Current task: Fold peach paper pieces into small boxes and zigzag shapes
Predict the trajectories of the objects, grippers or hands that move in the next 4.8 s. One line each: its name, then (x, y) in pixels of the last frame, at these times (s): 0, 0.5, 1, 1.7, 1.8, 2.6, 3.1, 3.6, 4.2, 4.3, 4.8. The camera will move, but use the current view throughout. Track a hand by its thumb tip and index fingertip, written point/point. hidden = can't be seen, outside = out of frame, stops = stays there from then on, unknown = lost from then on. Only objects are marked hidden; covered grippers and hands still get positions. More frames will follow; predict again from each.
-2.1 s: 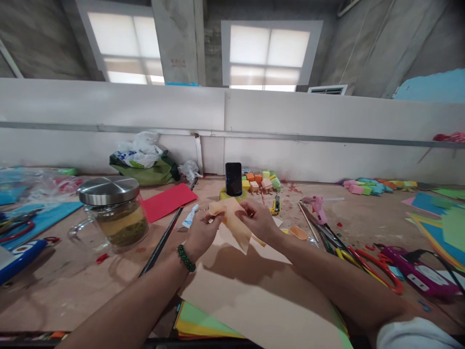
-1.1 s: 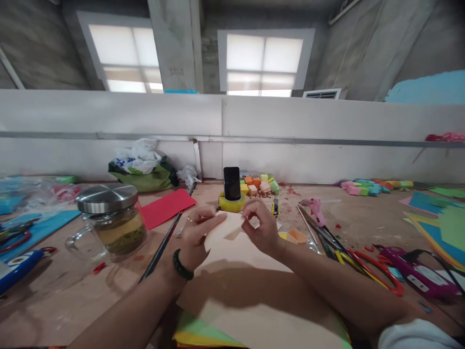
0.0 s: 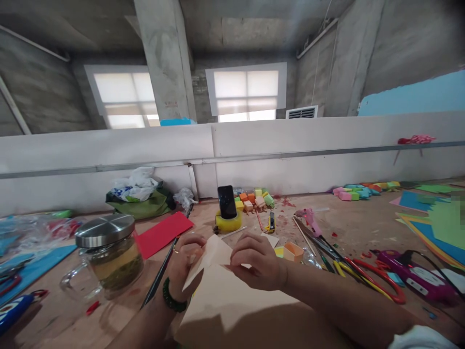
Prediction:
peach origami paper: (213, 264) (214, 269) (216, 274) (221, 243) (222, 244) (230, 253) (229, 258) (233, 270) (235, 270) (236, 270) (234, 266)
left hand: (207, 254)/(202, 256) (216, 237)/(213, 250) (217, 237)/(217, 250) (221, 241)/(221, 233) (222, 242)/(222, 234) (224, 253)/(227, 244) (224, 252)/(229, 252) (222, 255)/(225, 260) (229, 259)/(228, 266) (229, 261)/(231, 264) (231, 250)/(232, 261)
right hand: (230, 263)/(232, 269) (209, 345)/(219, 326) (233, 309)/(233, 311) (236, 238)/(229, 236) (236, 235)/(237, 241) (242, 238)/(235, 240) (241, 249)/(228, 252) (240, 253)/(229, 260) (239, 251)/(237, 258) (240, 250)/(240, 259) (241, 253)/(232, 255)

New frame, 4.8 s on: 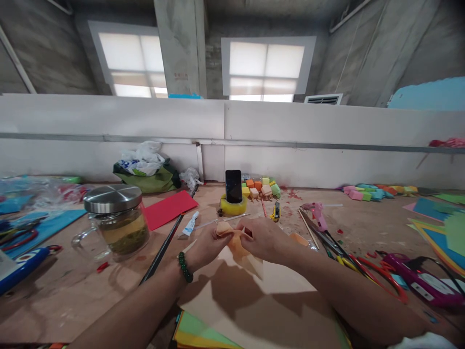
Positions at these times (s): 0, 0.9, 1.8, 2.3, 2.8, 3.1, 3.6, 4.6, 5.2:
peach origami paper: (238, 247) (230, 239) (234, 241) (235, 242) (237, 245) (238, 250) (234, 233) (231, 225) (230, 227)
left hand: (236, 233)/(236, 242) (221, 242)/(227, 235) (232, 239)/(236, 241) (234, 240)/(238, 244) (234, 241)/(233, 249) (236, 241)/(233, 247) (229, 233)/(231, 218) (222, 215)/(231, 215) (231, 222)/(233, 219)
right hand: (246, 237)/(237, 237) (239, 235)/(237, 239) (239, 230)/(238, 231) (240, 230)/(235, 234) (241, 232)/(234, 237) (238, 233)/(234, 237) (245, 217)/(240, 207) (240, 219)/(238, 208) (235, 223)/(234, 212)

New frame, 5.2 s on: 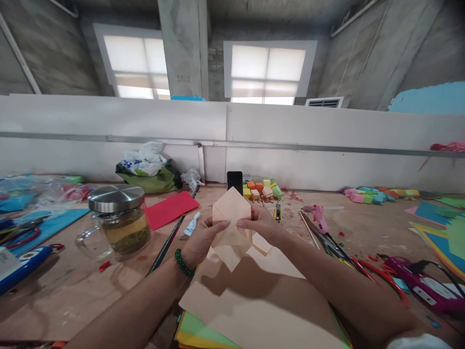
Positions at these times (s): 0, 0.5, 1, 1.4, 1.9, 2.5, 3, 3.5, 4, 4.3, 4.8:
peach origami paper: (232, 228) (234, 233) (256, 259) (267, 303) (266, 289) (269, 297) (268, 288) (268, 287) (268, 294) (270, 298) (270, 293)
left hand: (233, 223)/(235, 220) (234, 225)/(235, 231) (254, 257)/(253, 255) outside/(267, 300) (251, 291)/(248, 312) (254, 310)/(252, 329) (251, 312)/(268, 311) (251, 321)/(271, 314) (251, 307)/(267, 306) (255, 309)/(262, 322) (250, 292)/(251, 304)
right hand: (237, 224)/(236, 213) (238, 222)/(238, 215) (284, 265)/(261, 258) (294, 306)/(273, 306) (285, 291)/(282, 297) (289, 313)/(292, 327) (287, 324)/(276, 314) (293, 323)/(279, 320) (285, 313)/(278, 308) (287, 312)/(283, 318) (286, 297)/(280, 280)

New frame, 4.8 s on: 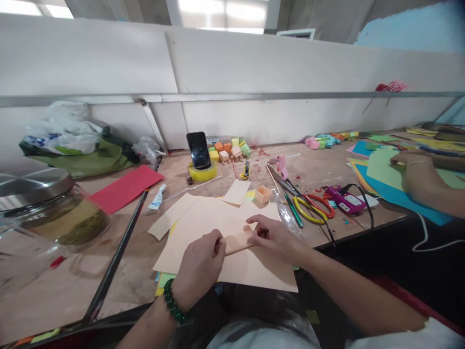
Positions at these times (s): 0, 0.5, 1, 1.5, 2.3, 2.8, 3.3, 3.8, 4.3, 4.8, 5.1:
left hand: (220, 242)/(220, 251) (217, 246)/(216, 259) (216, 247)/(214, 260) (216, 247)/(221, 231) (215, 245)/(206, 224) (227, 255)/(228, 257) (232, 261)/(229, 256) (227, 247)/(223, 233) (223, 248)/(231, 241) (200, 277)/(227, 259) (214, 277)/(231, 257)
right hand: (249, 237)/(245, 226) (251, 235)/(246, 224) (252, 236)/(246, 225) (251, 236)/(246, 224) (244, 241)/(251, 233) (245, 249)/(249, 246) (247, 262)/(251, 246) (247, 253)/(244, 234) (246, 242)/(237, 230) (256, 255)/(255, 258) (248, 256)/(241, 256)

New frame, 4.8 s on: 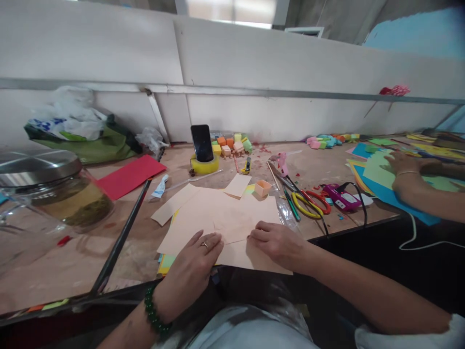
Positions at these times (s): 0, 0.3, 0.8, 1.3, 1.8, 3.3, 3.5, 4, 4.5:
peach origami paper: (232, 229) (231, 228) (233, 230) (232, 227) (234, 231) (228, 234) (234, 251) (235, 247) (229, 245)
left hand: (200, 260)/(225, 245) (213, 260)/(230, 244) (222, 265)/(228, 246) (235, 269)/(235, 243) (219, 266)/(224, 250) (220, 233)/(219, 222) (229, 242)/(226, 223) (228, 242)/(215, 209) (219, 258)/(218, 215)
right hand: (253, 244)/(252, 246) (246, 244)/(239, 243) (251, 245)/(248, 246) (247, 249)/(243, 246) (264, 246)/(258, 245) (236, 227)/(244, 229) (249, 218)/(235, 239) (229, 238)/(235, 227) (230, 246)/(234, 236)

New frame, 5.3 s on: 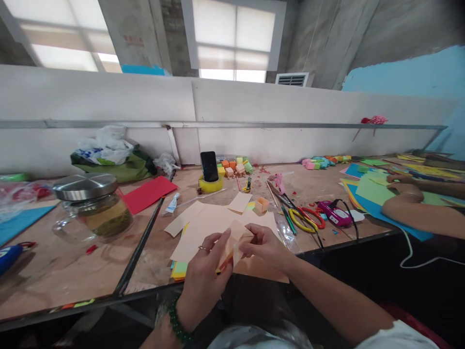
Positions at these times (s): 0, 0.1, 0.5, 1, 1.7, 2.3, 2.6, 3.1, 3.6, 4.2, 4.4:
left hand: (223, 256)/(228, 229) (221, 255)/(230, 231) (219, 243)/(224, 231) (221, 245)/(225, 238) (221, 246)/(213, 229) (221, 264)/(237, 261) (222, 261)/(231, 260) (220, 250)/(206, 230) (224, 262)/(219, 264) (227, 261)/(209, 263) (224, 252)/(211, 258)
right hand: (238, 248)/(236, 238) (238, 246)/(237, 241) (237, 246)/(240, 238) (241, 251)/(235, 232) (242, 239)/(239, 229) (246, 263)/(238, 251) (252, 250)/(239, 238) (247, 242)/(241, 243) (252, 254)/(246, 256) (249, 248)/(251, 257) (248, 247)/(250, 255)

